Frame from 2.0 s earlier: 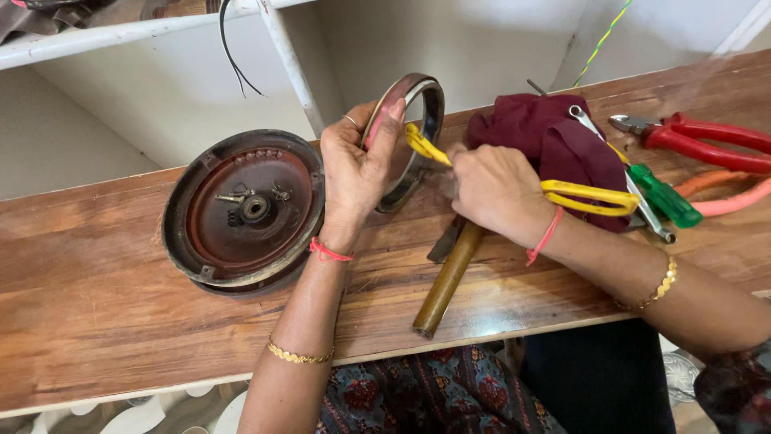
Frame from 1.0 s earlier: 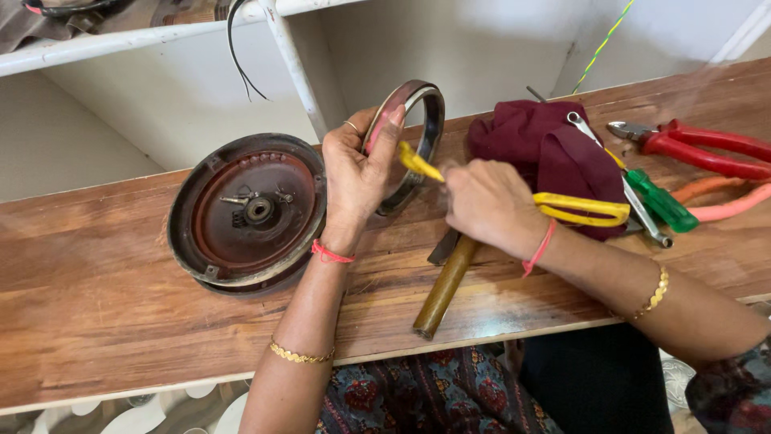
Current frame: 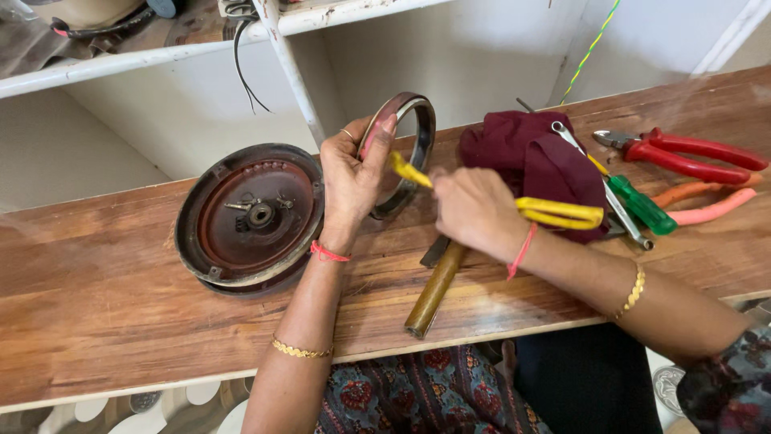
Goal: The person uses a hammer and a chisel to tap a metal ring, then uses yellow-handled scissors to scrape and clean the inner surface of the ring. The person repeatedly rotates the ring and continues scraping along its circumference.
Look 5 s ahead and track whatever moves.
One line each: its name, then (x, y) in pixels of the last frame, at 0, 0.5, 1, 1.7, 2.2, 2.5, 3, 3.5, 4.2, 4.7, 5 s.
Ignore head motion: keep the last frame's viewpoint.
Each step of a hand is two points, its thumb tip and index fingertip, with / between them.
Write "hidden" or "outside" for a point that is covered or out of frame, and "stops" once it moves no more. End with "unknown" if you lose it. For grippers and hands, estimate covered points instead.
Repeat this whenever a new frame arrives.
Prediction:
maroon metal ring: (399, 154) (401, 152) (398, 152) (395, 153) (385, 157) (382, 156) (383, 157) (384, 157) (394, 159) (404, 157) (387, 155)
yellow-handled scissors: (488, 200) (502, 182) (483, 208) (479, 206) (472, 204) (475, 196) (490, 184) (480, 207) (489, 190) (496, 181) (499, 175)
left hand: (391, 124)/(391, 123) (391, 124)/(391, 121) (391, 124)/(392, 125) (386, 121)/(388, 124) (367, 115)/(370, 130) (359, 113)/(363, 127) (359, 114)/(362, 123) (367, 115)/(366, 123) (398, 175)/(390, 192) (402, 126)/(372, 167) (367, 115)/(355, 156)
right hand: (458, 205)/(451, 183) (453, 198)/(454, 176) (445, 209)/(442, 194) (446, 206)/(442, 190) (445, 202)/(434, 183) (444, 194)/(437, 177) (446, 184)/(447, 178) (442, 211)/(437, 193) (453, 205)/(453, 190) (450, 186)/(455, 170) (454, 184)/(453, 172)

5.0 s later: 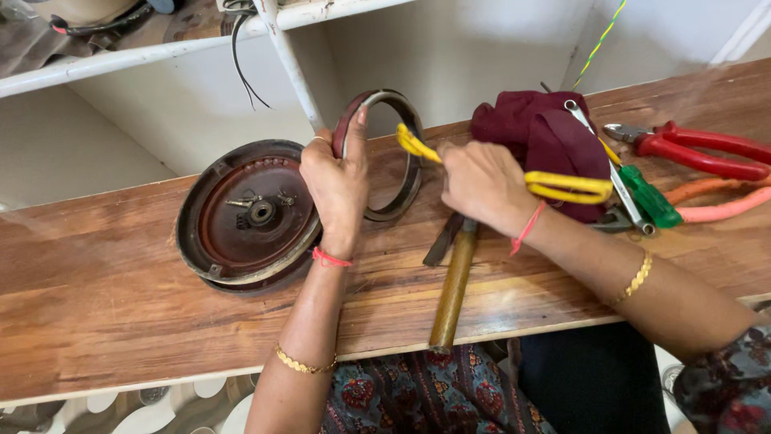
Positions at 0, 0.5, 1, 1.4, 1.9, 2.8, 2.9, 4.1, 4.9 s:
yellow-handled scissors: (496, 174) (481, 200) (485, 188) (483, 187) (479, 208) (477, 207) (481, 213) (478, 178) (479, 166)
left hand: (360, 114)/(348, 156) (355, 115)/(342, 157) (363, 120)/(347, 159) (366, 120)/(348, 162) (369, 120)/(352, 155) (367, 119)/(350, 155) (367, 117)/(348, 156) (359, 101)/(349, 133) (370, 108)/(358, 135)
right hand: (451, 183)/(449, 170) (452, 203)/(444, 186) (447, 209)/(445, 183) (445, 208)/(446, 184) (438, 209)/(433, 194) (447, 200)/(440, 189) (441, 210)/(435, 200) (448, 189)/(442, 178) (453, 180)/(447, 171)

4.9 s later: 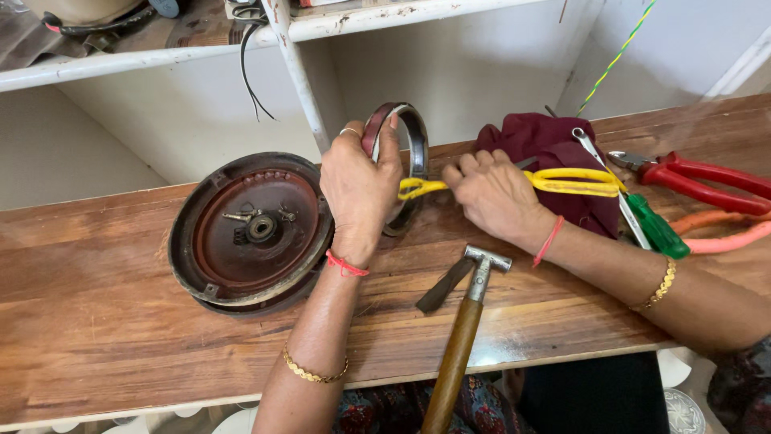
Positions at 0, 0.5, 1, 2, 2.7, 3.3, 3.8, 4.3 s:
yellow-handled scissors: (499, 183) (486, 204) (475, 219) (475, 219) (475, 219) (555, 164) (490, 172) (488, 183)
left hand: (393, 119)/(377, 146) (380, 112)/(360, 151) (386, 116)/(366, 147) (395, 121)/(374, 147) (394, 119)/(374, 146) (380, 113)/(363, 150) stops
right hand: (468, 195)/(462, 186) (436, 225)/(449, 205) (650, 195)/(661, 145) (678, 327)/(696, 284) (680, 281)/(699, 225) (531, 183)/(490, 162) (459, 193)/(456, 177) (459, 205)/(453, 180)

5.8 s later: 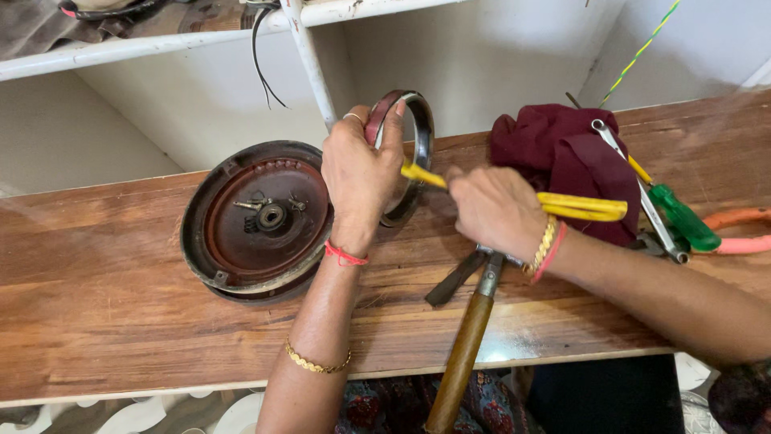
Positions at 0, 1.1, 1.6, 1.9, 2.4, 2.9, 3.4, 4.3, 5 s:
yellow-handled scissors: (504, 195) (505, 180) (506, 178) (508, 181) (510, 184) (513, 189) (509, 203) (521, 184) (513, 191)
right hand: (481, 206)/(466, 183) (465, 201)/(463, 174) (463, 199)/(462, 174) (475, 204)/(470, 176) (479, 207)/(475, 177) (477, 205)/(475, 179) (482, 206)/(476, 181) (480, 197)/(482, 176) (483, 211)/(478, 185)

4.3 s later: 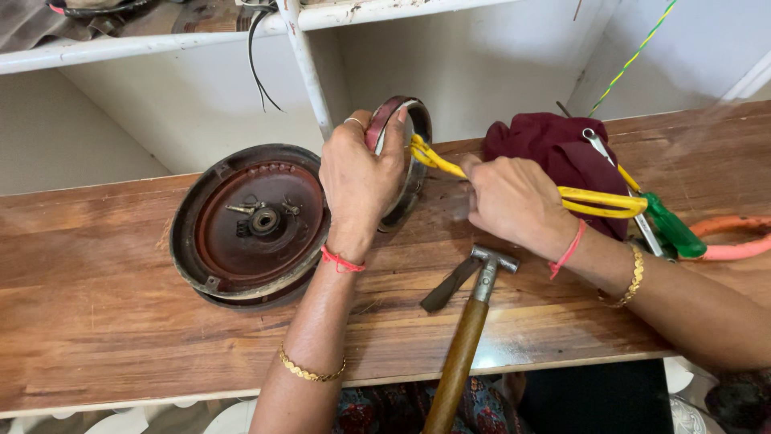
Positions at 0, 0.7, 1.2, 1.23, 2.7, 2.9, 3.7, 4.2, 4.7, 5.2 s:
yellow-handled scissors: (518, 187) (509, 194) (513, 180) (512, 181) (499, 203) (505, 185) (500, 188) (508, 180) (496, 192) (495, 210)
left hand: (404, 108)/(381, 138) (400, 105)/(377, 137) (400, 105)/(377, 140) (400, 105)/(377, 140) (398, 106)/(378, 138) (397, 105)/(375, 138) (401, 117)/(396, 114) stops
right hand: (476, 199)/(478, 178) (479, 213)/(475, 187) (470, 199)/(474, 184) (472, 204)/(472, 187) (472, 216)/(465, 183) (467, 210)/(466, 180) (469, 207)/(468, 177) (465, 196)/(468, 174) (468, 209)/(466, 182) (465, 209)/(458, 185)

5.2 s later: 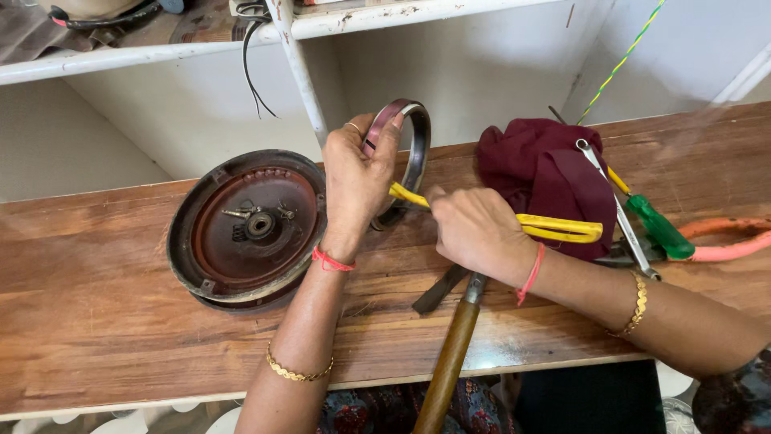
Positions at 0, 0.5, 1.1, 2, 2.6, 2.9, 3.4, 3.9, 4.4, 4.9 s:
yellow-handled scissors: (485, 216) (490, 199) (514, 188) (517, 171) (488, 195) (489, 204) (488, 195) (499, 212) (494, 217) (492, 200)
left hand: (397, 118)/(390, 123) (390, 119)/(388, 127) (391, 122)/(388, 123) (383, 118)/(383, 126) (382, 119)/(381, 131) (377, 118)/(378, 132) (382, 120)/(382, 127) (384, 120)/(385, 118) (390, 124)/(388, 124) (390, 126)/(387, 128)
right hand: (456, 215)/(450, 192) (461, 215)/(457, 189) (459, 191)/(462, 181) (484, 182)/(460, 163) (446, 210)/(436, 177) (447, 210)/(444, 192) (450, 202)/(451, 188) (454, 213)/(454, 202) (456, 217)/(458, 207) (455, 211)/(456, 200)

